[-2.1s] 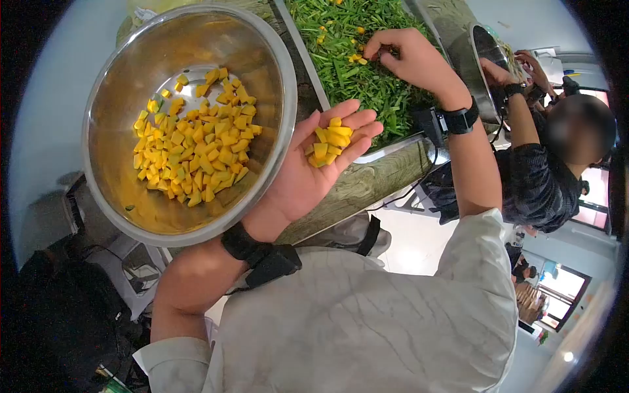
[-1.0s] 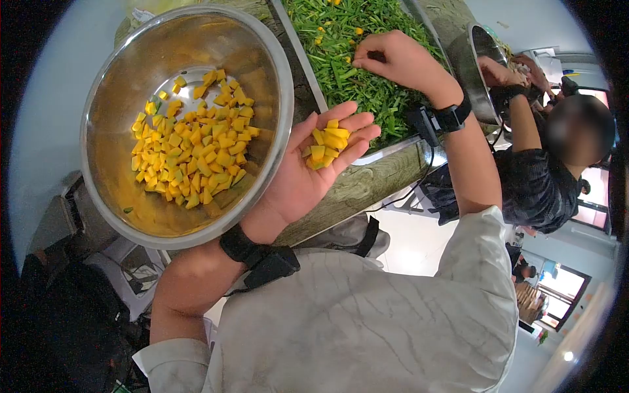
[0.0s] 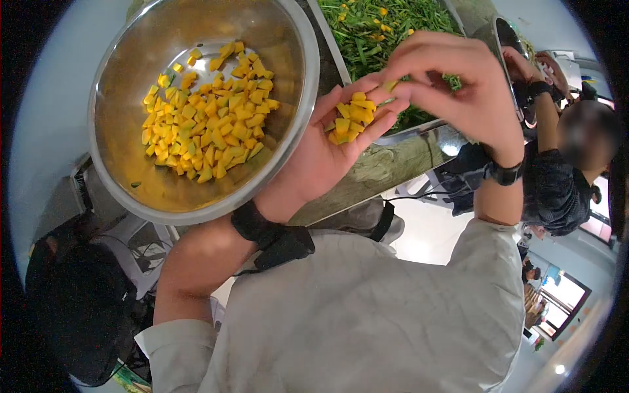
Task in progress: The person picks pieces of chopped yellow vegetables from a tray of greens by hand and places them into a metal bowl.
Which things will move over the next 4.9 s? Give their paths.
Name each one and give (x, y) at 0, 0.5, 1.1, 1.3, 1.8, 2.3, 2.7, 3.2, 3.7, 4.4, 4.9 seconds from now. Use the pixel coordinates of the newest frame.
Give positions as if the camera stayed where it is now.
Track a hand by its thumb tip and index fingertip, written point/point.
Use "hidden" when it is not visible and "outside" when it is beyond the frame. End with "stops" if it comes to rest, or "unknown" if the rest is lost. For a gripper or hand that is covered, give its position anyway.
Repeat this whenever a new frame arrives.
large yellow pumpkin cube: (390, 86) (364, 99) stops
small yellow pumpkin piece: hidden hidden hidden hidden (382, 27) (384, 27) (385, 28) (380, 96) hidden hidden hidden
small yellow pumpkin piece: hidden hidden hidden hidden (382, 39) (385, 39) (384, 40) (384, 40) (384, 40) (382, 39) (391, 71)
right hand: (404, 87)/(391, 72) (414, 33)/(404, 24) (407, 51)/(410, 50) (391, 40)/(390, 33) (395, 37)/(395, 31) (388, 45)/(392, 38) (393, 31)/(394, 27) (397, 94)/(394, 83) (412, 54)/(401, 38) (388, 43)/(390, 34) (404, 76)/(405, 63)

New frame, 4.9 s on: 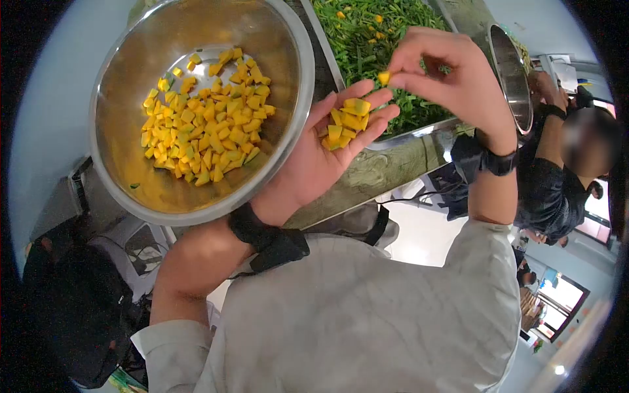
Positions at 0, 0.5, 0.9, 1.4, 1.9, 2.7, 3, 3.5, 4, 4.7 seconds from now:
handful of yellow pumpkin cubes: (346, 123) (348, 123) (348, 124) (349, 125) (346, 126) (347, 126) (347, 125) (349, 125) (349, 130) (82, 101)
small yellow pumpkin piece: (383, 78) (373, 112) (373, 115) (373, 114) (372, 115) (373, 115) (374, 116) (373, 116) (375, 116) (104, 55)
small yellow pumpkin piece: hidden (381, 36) (378, 37) (384, 29) (372, 41) (373, 39) (374, 39) (383, 35) (334, 167) (98, 148)
right hand: (396, 82)/(398, 70) (401, 44)/(402, 43) (381, 43)/(376, 37) (389, 34)/(389, 26) (383, 42)/(381, 35) (380, 35)/(378, 30) (377, 42)/(374, 35) (386, 40)/(386, 31) (398, 109)/(390, 97) (450, 96)/(447, 90)

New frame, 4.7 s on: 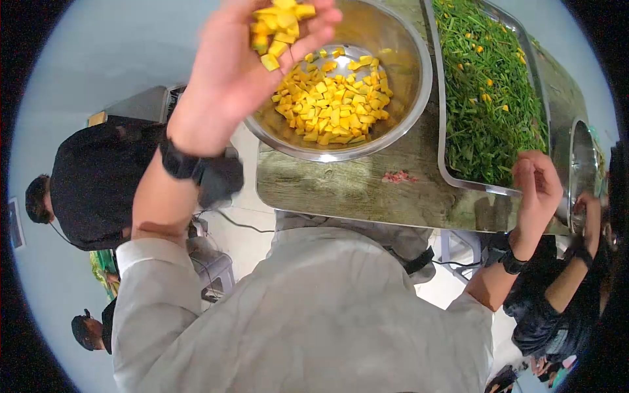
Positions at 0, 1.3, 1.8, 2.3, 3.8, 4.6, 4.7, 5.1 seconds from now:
left hand: outside (309, 123)/(311, 110) (306, 129)/(306, 111) (303, 132)/(302, 114) stops
right hand: (520, 161)/(519, 156) (477, 152)/(484, 126) (515, 147)/(515, 120) (483, 162)/(479, 126) (499, 158)/(493, 134) (501, 137)/(503, 124) (490, 144)/(489, 134) (488, 137)/(492, 126)

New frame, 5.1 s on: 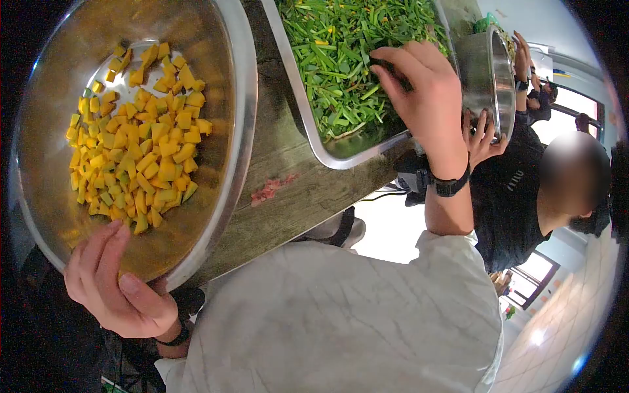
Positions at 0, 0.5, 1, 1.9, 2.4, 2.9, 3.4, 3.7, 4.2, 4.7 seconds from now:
thin yellow pumpkin piece: hidden (374, 70) (338, 89) hidden hidden hidden hidden hidden hidden hidden
pumpkin wedge with green rind: hidden hidden hidden hidden hidden (378, 88) (378, 88) (369, 91) (372, 74) (376, 73)
left hand: (124, 272)/(110, 229) (125, 272)/(112, 230) (110, 288)/(100, 273) (157, 238)/(140, 201) (151, 241)/(137, 205) stops
right hand: (377, 73)/(379, 57) (377, 78)/(383, 61) (356, 91)/(342, 67) (370, 105)/(375, 74) (408, 65)/(407, 53) (393, 74)/(397, 74) (387, 100)/(386, 79) (382, 98)/(383, 78) (400, 74)/(399, 62) (382, 79)/(382, 66)

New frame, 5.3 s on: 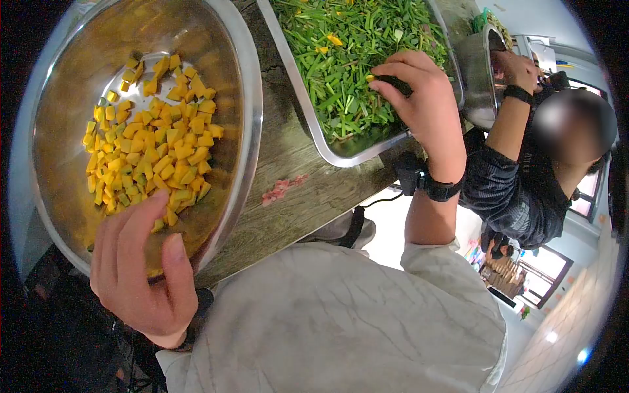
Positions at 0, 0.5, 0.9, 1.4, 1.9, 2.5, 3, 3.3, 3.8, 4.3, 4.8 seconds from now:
pumpkin wedge with green rind: (371, 78) (342, 82) (191, 194) stops
handful of chopped greens: hidden hidden (397, 90) (416, 50) hidden hidden hidden hidden hidden hidden hidden
handful of chopped greens: hidden hidden hidden hidden hidden (405, 71) (407, 63) (441, 43) hidden hidden hidden
left hand: (168, 236)/(152, 202) (158, 232)/(142, 190) (148, 229)/(125, 183) (151, 223)/(141, 183) (152, 225)/(143, 184) (158, 224)/(145, 186) (157, 225)/(146, 189) (159, 225)/(145, 188) (155, 225)/(144, 189) (154, 227)/(143, 189) (154, 225)/(139, 189)
right hand: (378, 85)/(381, 70) (359, 105)/(365, 73) (377, 112)/(402, 71) (411, 66)/(413, 42) (349, 118)/(366, 52) (417, 68)/(419, 46) (405, 76)/(411, 44) (434, 40)/(442, 25) (423, 71)/(421, 56) (397, 101)/(396, 90) (350, 104)/(364, 71)

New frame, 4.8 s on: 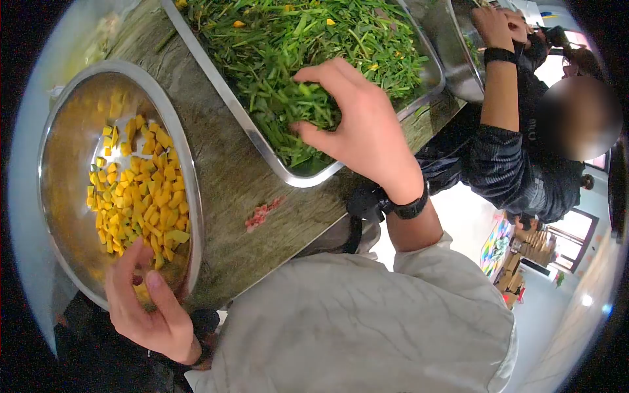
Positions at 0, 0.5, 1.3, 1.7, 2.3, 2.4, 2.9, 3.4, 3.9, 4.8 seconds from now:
small yellow pumpkin piece: hidden hidden hidden hidden (302, 82) (304, 82) (317, 67) (301, 87) (311, 79) hidden
right hand: (302, 121)/(306, 83) (319, 115)/(312, 78) (365, 70)/(356, 44) (328, 66)/(334, 58) (314, 85)/(311, 71) (313, 87)/(309, 73) (323, 73)/(305, 61) (313, 81)/(307, 71) (319, 82)/(312, 70) (265, 103)/(252, 86)

